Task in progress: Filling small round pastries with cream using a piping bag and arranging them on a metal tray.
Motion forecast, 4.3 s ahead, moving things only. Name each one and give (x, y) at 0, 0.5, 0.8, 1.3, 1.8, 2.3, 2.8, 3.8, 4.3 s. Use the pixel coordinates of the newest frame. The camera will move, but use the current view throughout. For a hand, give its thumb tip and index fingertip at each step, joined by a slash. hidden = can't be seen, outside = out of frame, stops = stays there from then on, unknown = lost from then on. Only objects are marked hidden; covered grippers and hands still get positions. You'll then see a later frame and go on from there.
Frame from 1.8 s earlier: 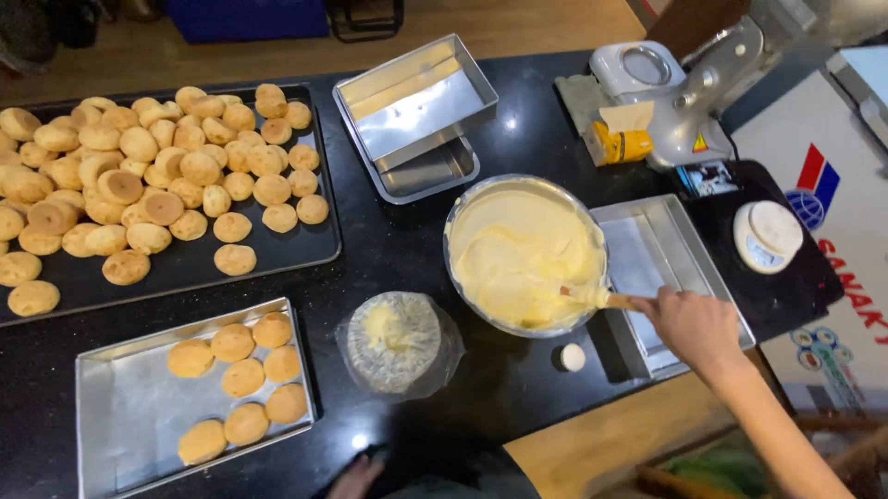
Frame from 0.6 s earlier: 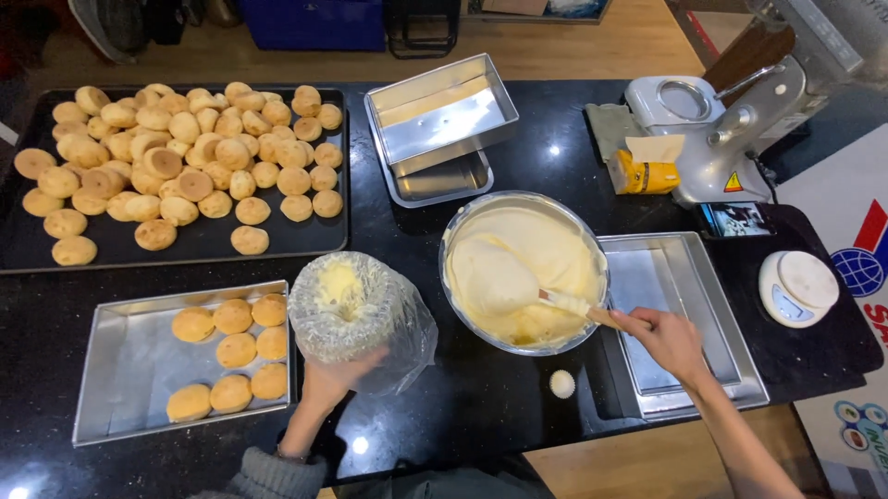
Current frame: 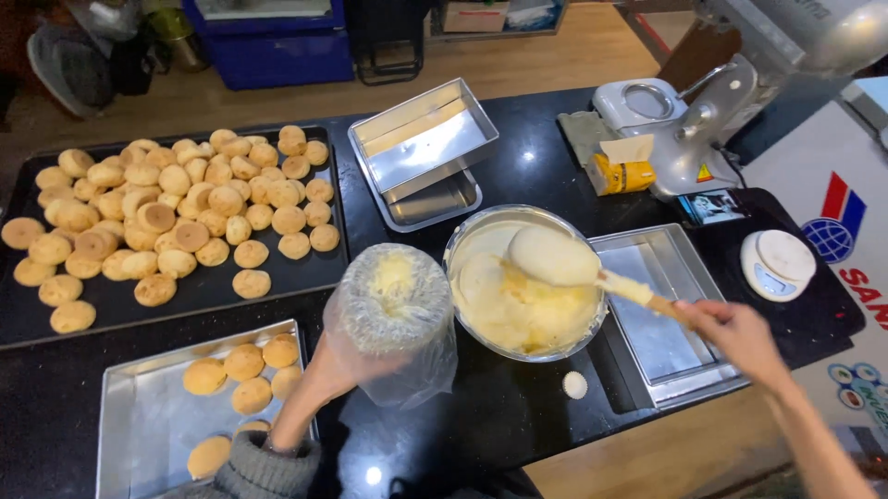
wooden-handled spatula: (617, 284) (627, 255) (562, 258) (441, 331) (647, 219) (600, 307) (584, 316) (567, 258) (483, 337)
clear plastic piping bag: (393, 312) (443, 321) (444, 326) (401, 306) (330, 305) (313, 334) (352, 319) (452, 320) (378, 298)
clear plastic cup: (388, 312) (438, 316) (444, 321) (395, 302) (314, 303) (298, 336) (338, 319) (453, 315) (374, 295)
left hand: (412, 356)/(375, 272) (437, 364)/(436, 257) (435, 376)/(432, 261) (407, 349)/(364, 260) (377, 344)/(315, 259) (403, 350)/(351, 266) (422, 348)/(372, 257) (459, 365)/(426, 265) (402, 342)/(344, 281)
right hand: (681, 306)/(680, 330) (739, 241)/(760, 262) (600, 255)/(680, 228) (477, 360)/(537, 325) (748, 247)/(796, 238) (634, 304)/(666, 301) (632, 328)/(635, 340) (610, 265)/(672, 242) (595, 405)/(596, 331)

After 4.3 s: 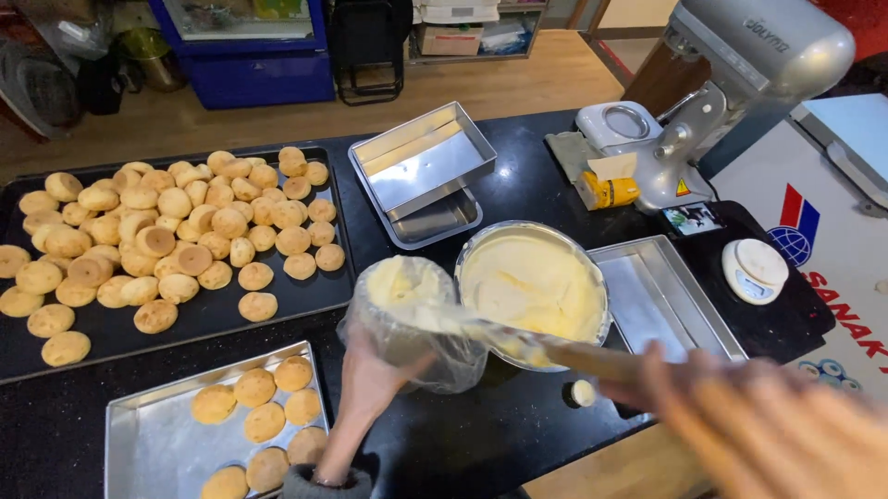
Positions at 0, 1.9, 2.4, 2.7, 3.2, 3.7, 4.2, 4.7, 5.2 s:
wooden-handled spatula: (541, 348) (604, 338) stops
clear plastic piping bag: (409, 316) (402, 345) (395, 349) (393, 330) (411, 224) (604, 234) (571, 276) (564, 238) (584, 243)
clear plastic cup: (401, 313) (397, 334) stops
left hand: (435, 359)/(372, 301) (276, 322)/(315, 316) (335, 313)/(370, 311) (345, 297)/(366, 283) (276, 194)/(264, 139) (663, 180)/(658, 166) (663, 180)/(660, 202) (580, 140)/(591, 136) (587, 185)/(579, 193)

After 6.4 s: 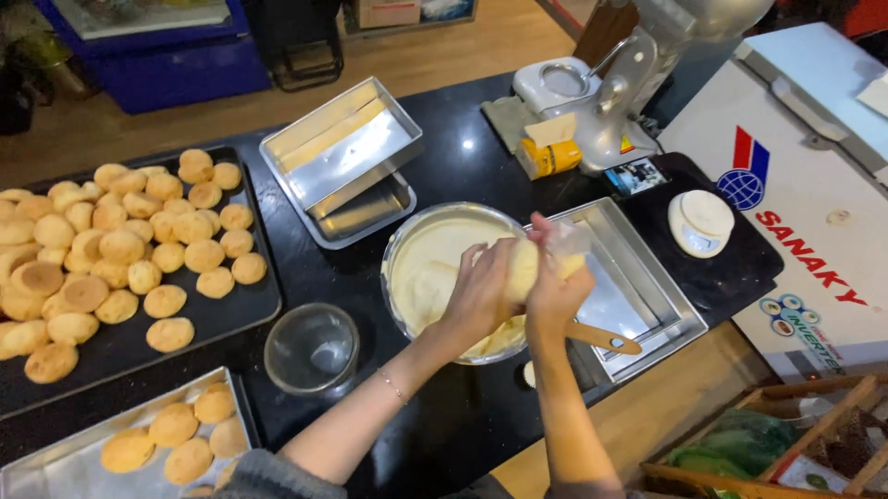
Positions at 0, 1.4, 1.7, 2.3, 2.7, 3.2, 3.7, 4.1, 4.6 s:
clear plastic piping bag: (526, 269) (533, 396) (452, 372) (415, 332) (265, 390) (201, 469) (227, 471) (236, 461) (240, 452)
small round golden pastry: (248, 268) (248, 268) (248, 268) (229, 268) (175, 411) (185, 442) (195, 450) stops
left hand: (526, 312)/(521, 246) (172, 321)/(173, 322) (232, 285)/(212, 269) (216, 272)/(218, 260) (139, 428)/(167, 400) (161, 460)/(168, 453) (148, 470)/(181, 426) (143, 473)/(179, 425) (132, 475)/(179, 422)
right hand: (545, 236)/(541, 224) (552, 369)/(554, 366) (483, 332)/(464, 323) (472, 288)/(455, 294) (352, 344)/(311, 353) (274, 432)/(248, 414) (305, 412)/(269, 450) (310, 397)/(275, 434) (315, 388)/(283, 421)

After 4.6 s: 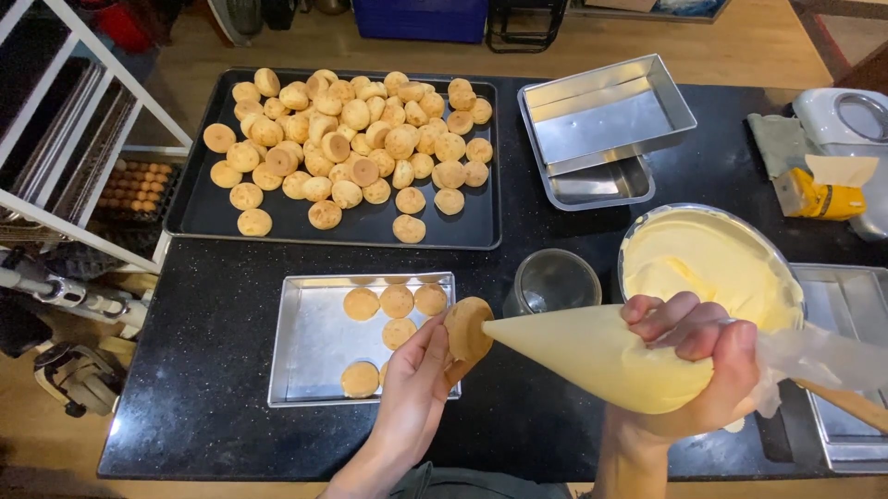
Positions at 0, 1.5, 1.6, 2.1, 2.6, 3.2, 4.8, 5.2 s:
clear plastic piping bag: (613, 355) (567, 343) (606, 342) (876, 456) (881, 474) (859, 461) hidden (686, 312)
small round golden pastry: (468, 330) (418, 317) (408, 310) (653, 218) (638, 211) (602, 202) (368, 333) (368, 337)
left hand: (438, 329)/(458, 304) (381, 303)/(428, 285) (372, 296)/(423, 280) (672, 204)/(652, 204) (651, 218)/(644, 201) (615, 217)/(608, 191) (388, 335)/(342, 305) (269, 221)/(250, 223)
right hand: (741, 333)/(677, 347) (685, 323)/(631, 322) (742, 312)/(690, 317) outside outside outside unknown

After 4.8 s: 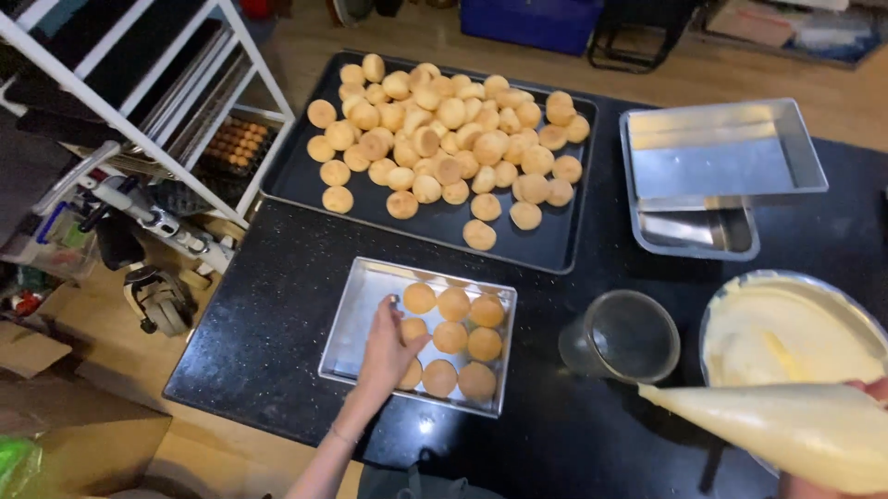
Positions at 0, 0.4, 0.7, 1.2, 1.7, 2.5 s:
clear plastic piping bag: hidden (761, 400) (728, 391) (698, 412) (699, 452) (702, 463)
small round golden pastry: (337, 200) (336, 198) (336, 189) (493, 310) (521, 345) (536, 359)
left hand: (431, 338)/(393, 297) (344, 203)/(327, 201) (349, 192)/(322, 184) (481, 311)/(502, 297) (502, 346)/(523, 343) (513, 355)/(526, 340)

